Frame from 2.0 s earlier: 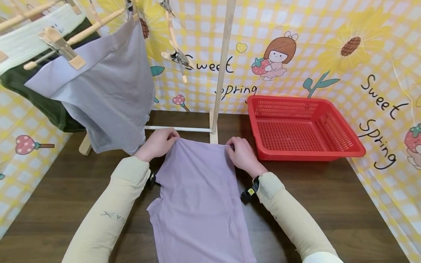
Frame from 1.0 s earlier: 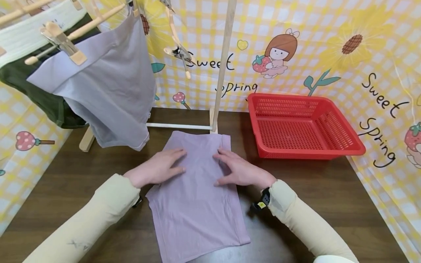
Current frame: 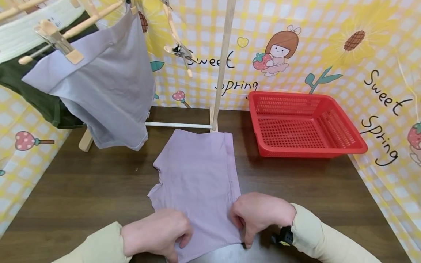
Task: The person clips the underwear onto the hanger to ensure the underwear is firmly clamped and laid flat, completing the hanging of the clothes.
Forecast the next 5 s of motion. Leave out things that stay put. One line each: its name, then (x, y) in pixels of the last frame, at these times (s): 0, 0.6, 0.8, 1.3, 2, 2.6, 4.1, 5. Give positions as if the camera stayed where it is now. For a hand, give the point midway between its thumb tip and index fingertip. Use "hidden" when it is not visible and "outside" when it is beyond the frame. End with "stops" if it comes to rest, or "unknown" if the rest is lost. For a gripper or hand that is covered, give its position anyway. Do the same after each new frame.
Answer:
mauve boxer underwear: (197, 189) (197, 195) stops
left hand: (170, 251) (177, 242) (188, 211) (186, 207) (185, 170) (180, 169) (184, 118) (158, 26)
right hand: (237, 233) (230, 234) (218, 208) (214, 195) (213, 170) (216, 165) (216, 36) (214, 41)

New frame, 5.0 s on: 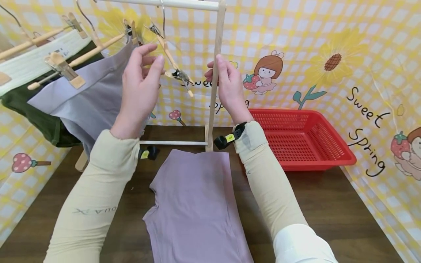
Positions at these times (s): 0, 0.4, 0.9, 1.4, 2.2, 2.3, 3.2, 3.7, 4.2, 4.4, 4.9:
wooden clip hanger: (169, 56) (170, 55) (168, 47) (167, 72) (176, 131) (176, 132) (180, 159) (185, 163) (197, 182) (200, 181) (216, 187)
left hand: (155, 52) (161, 46) (161, 38) (164, 64) (172, 125) (172, 129) (175, 150) (184, 163) (193, 177) (187, 177) (177, 201)
right hand: (206, 63) (206, 63) (206, 63) (206, 63) (206, 63) (206, 63) (214, 93) (199, 151) (206, 170) (211, 171) (225, 180)

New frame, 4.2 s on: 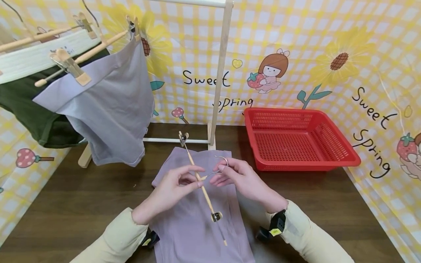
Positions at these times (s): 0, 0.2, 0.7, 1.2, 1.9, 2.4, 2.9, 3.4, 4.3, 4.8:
wooden clip hanger: (200, 180) (203, 180) (219, 186) (223, 192) (227, 195) stops
left hand: (197, 176) (191, 175) (179, 200) (172, 206) (169, 206) unknown
right hand: (209, 169) (215, 170) (228, 179) (234, 187) (242, 194) (245, 197) (244, 195) (228, 176) (220, 158) (220, 157)

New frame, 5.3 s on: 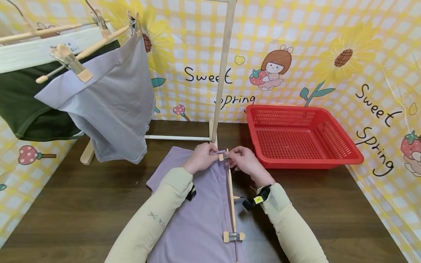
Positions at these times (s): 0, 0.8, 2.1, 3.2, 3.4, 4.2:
wooden clip hanger: (232, 198) (230, 206) stops
left hand: (212, 154) (207, 150) (206, 158) (209, 155) (211, 153) (182, 161)

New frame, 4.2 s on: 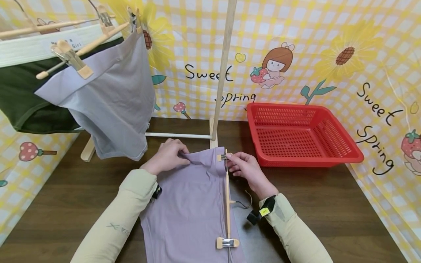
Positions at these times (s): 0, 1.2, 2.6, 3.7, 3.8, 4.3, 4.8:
mauve boxer underwear: (191, 204) (179, 199) (181, 198) stops
wooden clip hanger: (228, 202) (217, 193) (218, 191) (226, 189) (227, 188) (233, 182) (233, 183)
left hand: (183, 159) (167, 140) (192, 216) (194, 221) (197, 226) (214, 251) (212, 241)
right hand: (221, 157) (217, 155) (216, 216) (226, 219) (229, 216) (235, 213) (238, 216)

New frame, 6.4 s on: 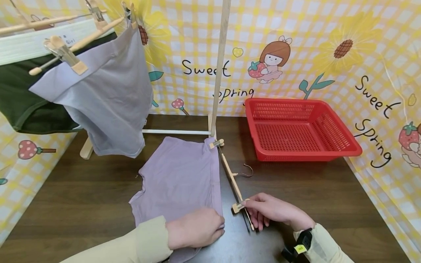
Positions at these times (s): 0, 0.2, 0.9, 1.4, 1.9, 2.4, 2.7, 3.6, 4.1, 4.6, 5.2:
mauve boxer underwear: (181, 189) (181, 188) (184, 187) (183, 187) (184, 187) (185, 192) (185, 192) (186, 192) (183, 193) (186, 195) (195, 195)
wooden clip hanger: (232, 176) (231, 176) (230, 173) (228, 173) (226, 174) (227, 174) (226, 174) (224, 175) (219, 177) (218, 170) (209, 151)
left hand: (214, 230) (210, 225) (213, 213) (217, 215) (221, 215) (220, 197) (223, 182) (222, 175) (218, 177) (220, 167) (213, 149)
right hand: (237, 210) (238, 209) (237, 205) (236, 205) (232, 207) (230, 203) (229, 207) (224, 208) (213, 212) (203, 213) (197, 204)

